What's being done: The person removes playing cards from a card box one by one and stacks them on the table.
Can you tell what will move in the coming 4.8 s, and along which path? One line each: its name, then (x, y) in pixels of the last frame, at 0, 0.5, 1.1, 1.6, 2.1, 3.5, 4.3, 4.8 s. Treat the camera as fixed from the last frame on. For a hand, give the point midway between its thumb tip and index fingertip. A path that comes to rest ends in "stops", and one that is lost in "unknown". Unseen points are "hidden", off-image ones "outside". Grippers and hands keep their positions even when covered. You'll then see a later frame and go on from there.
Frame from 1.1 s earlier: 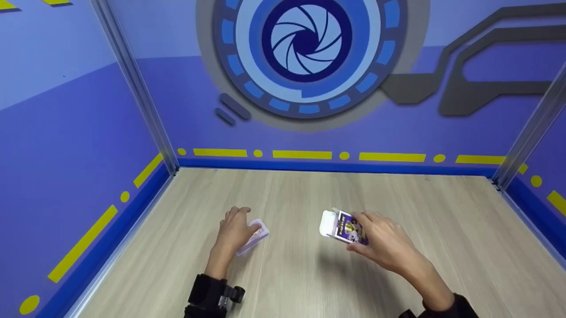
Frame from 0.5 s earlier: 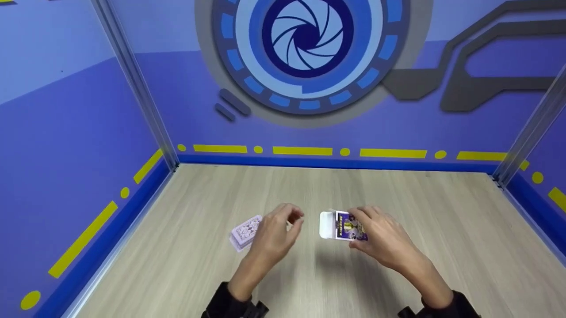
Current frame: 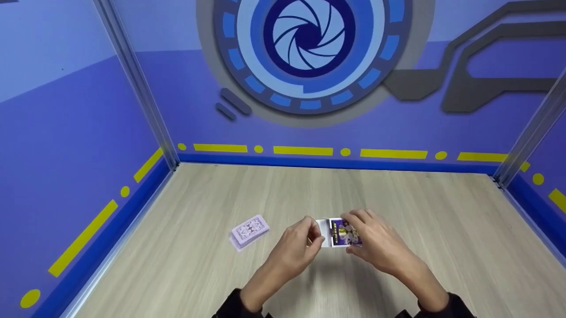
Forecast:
purple card box: (343, 232) (339, 237) (338, 238) (339, 237) (345, 230) (354, 220) (356, 221) (355, 225)
playing card with purple patterned back: hidden hidden hidden (318, 237) (313, 230) (259, 205) (251, 215) (253, 221)
left hand: (323, 241) (323, 245) (322, 241) (318, 238) (314, 229) (263, 208) (256, 220) (257, 226)
right hand: (347, 236) (342, 240) (339, 243) (340, 241) (345, 236) (359, 226) (361, 226) (361, 231)

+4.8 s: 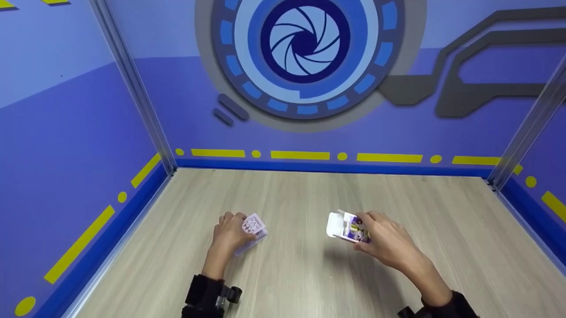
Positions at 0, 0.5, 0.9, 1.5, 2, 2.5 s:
purple card box: (352, 228) (351, 230) (350, 232) (349, 232) (349, 231) (347, 240)
left hand: (255, 230) (255, 235) (254, 237) (253, 237) (245, 227) (245, 223)
right hand: (358, 235) (356, 236) (355, 238) (355, 238) (355, 238) (355, 250)

